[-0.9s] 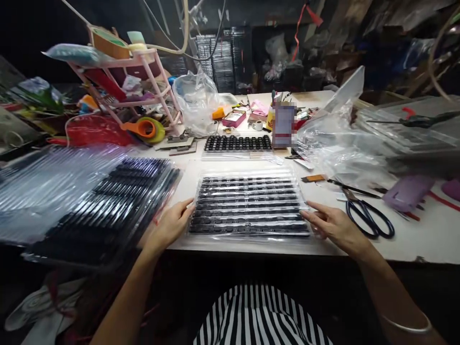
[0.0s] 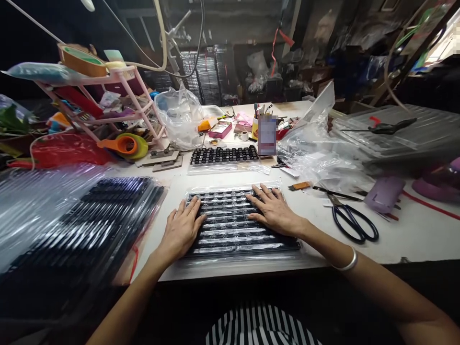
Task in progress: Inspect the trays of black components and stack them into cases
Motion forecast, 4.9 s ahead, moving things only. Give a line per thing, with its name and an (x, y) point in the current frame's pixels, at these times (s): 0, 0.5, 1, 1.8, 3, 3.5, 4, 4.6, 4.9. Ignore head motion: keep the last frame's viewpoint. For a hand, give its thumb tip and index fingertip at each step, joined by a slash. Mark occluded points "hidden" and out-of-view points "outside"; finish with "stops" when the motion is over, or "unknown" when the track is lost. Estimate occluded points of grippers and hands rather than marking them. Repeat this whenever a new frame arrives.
left hand: (202, 216)/(200, 202) (184, 216)/(189, 204) (185, 216)/(190, 206) (202, 217)/(192, 204) (217, 217)/(209, 200) (214, 209)/(203, 192) (217, 207)/(206, 193) (217, 202)/(210, 190) (223, 206)/(216, 191)
right hand: (248, 216)/(246, 196) (271, 203)/(269, 190) (275, 201)/(268, 195) (281, 207)/(275, 199) (235, 213)/(233, 191) (234, 210)/(232, 191) (230, 209)/(230, 191) (239, 186)/(236, 184) (238, 187)/(237, 185)

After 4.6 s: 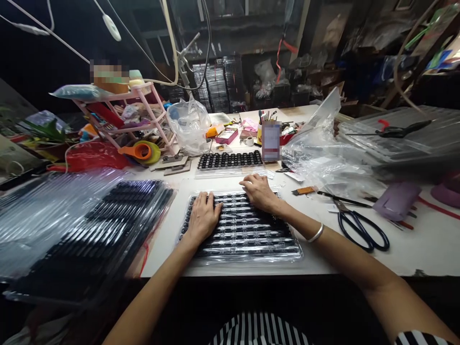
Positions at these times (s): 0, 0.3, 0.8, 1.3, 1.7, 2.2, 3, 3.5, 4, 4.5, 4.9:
left hand: (221, 204)/(215, 193) (227, 208)/(221, 193) (228, 207)/(222, 193) (200, 218)/(199, 204) (190, 225)/(195, 210) (194, 233)/(193, 215) (178, 245)/(183, 230) (182, 250)/(187, 238) (177, 246)/(176, 245) (177, 254)/(176, 243) (178, 251)/(173, 249)
right hand: (242, 189)/(240, 187) (241, 190)/(242, 188) (232, 194)/(231, 182) (262, 213)/(264, 198) (251, 239)/(251, 210) (250, 241)/(251, 211) (252, 256)/(243, 225) stops

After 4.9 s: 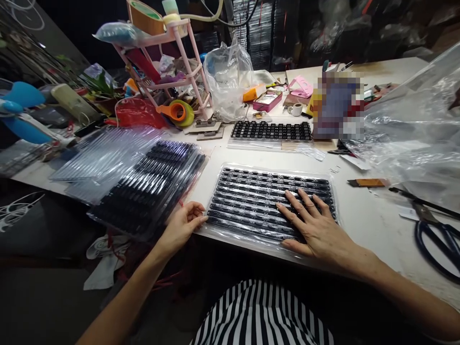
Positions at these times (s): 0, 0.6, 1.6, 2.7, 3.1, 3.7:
clear ribbed plastic tray: (267, 205) (268, 205) (267, 204) (287, 250) (293, 188) (266, 239)
trayful of black components: (267, 206) (267, 206) (268, 206) (288, 253) (293, 192) (269, 204)
clear ribbed plastic tray: (262, 243) (262, 243) (263, 242) (288, 306) (292, 198) (270, 201)
left hand: (210, 216)/(204, 212) (210, 215)/(202, 220) (209, 210)/(209, 196) (212, 239)/(225, 230) (215, 185)/(219, 176) (225, 174)/(218, 182)
right hand: (282, 238)/(277, 205) (282, 240)/(276, 206) (281, 239)/(274, 206) (395, 299)/(350, 265) (393, 203)/(379, 190) (316, 183)/(330, 199)

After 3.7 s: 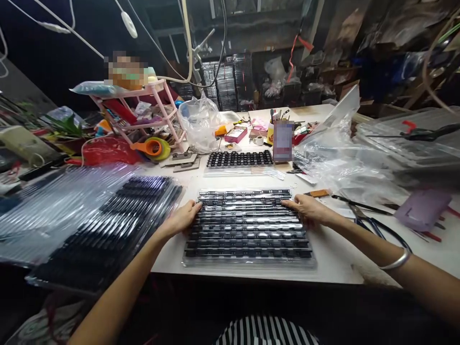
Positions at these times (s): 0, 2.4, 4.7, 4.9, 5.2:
clear ribbed plastic tray: (247, 223) hidden hidden (192, 197) (178, 200)
right hand: (281, 201)/(295, 212) (260, 208)/(264, 185) (328, 220)/(320, 200) (316, 209)/(302, 195) (274, 224)/(273, 227)

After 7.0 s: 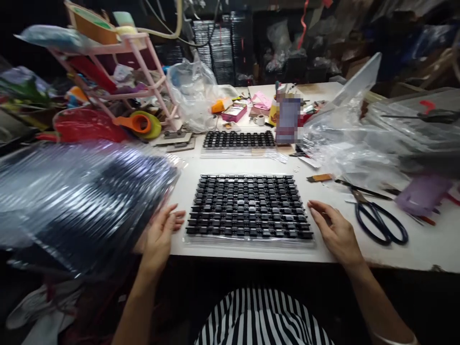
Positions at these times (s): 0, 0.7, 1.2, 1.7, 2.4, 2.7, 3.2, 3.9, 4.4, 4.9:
clear ribbed plastic tray: (97, 196) (97, 196) (94, 192) (102, 204) (239, 201) (249, 204) (249, 203) (251, 203) (249, 203) (244, 202)
left hand: (174, 213)/(175, 204) (198, 222)/(199, 210) (108, 222)/(102, 212) (59, 273)/(36, 270) (162, 229)/(163, 212) (186, 224)/(190, 212) (200, 200)/(197, 187) (201, 194)/(200, 183) (201, 193)/(198, 182) (203, 195)/(197, 184)
right hand: (312, 209)/(310, 201) (305, 211)/(301, 201) (306, 212)/(302, 202) (305, 213)/(301, 203) (312, 193)/(299, 173) (316, 209)/(310, 191) (307, 191)/(304, 182) (301, 181)/(298, 170) (297, 184)/(293, 174) (300, 183)/(298, 175)

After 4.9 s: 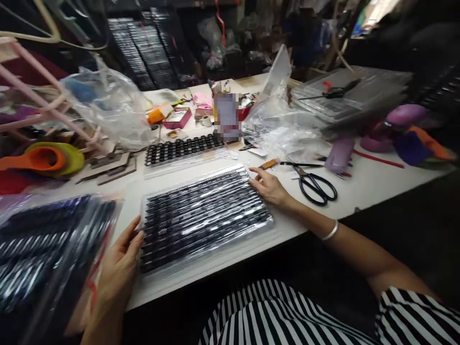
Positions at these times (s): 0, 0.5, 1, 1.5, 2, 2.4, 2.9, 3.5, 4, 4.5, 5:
clear ribbed plastic tray: (205, 214) (206, 213) (200, 211) (213, 211) (215, 210) (214, 209) (200, 224) (203, 221) (200, 224) (203, 223) (199, 224)
left hand: (149, 227)/(142, 214) (147, 237)/(144, 220) (140, 240)/(139, 226) unknown
right hand: (250, 179)/(249, 170) (255, 190)/(253, 177) (243, 183)/(245, 168) (260, 186)/(260, 174) (270, 194)/(259, 179) (252, 188)/(236, 178) (228, 213)/(225, 190) (216, 220)/(209, 199) (190, 238)/(180, 214) (192, 237)/(181, 216) (190, 262)/(182, 221)

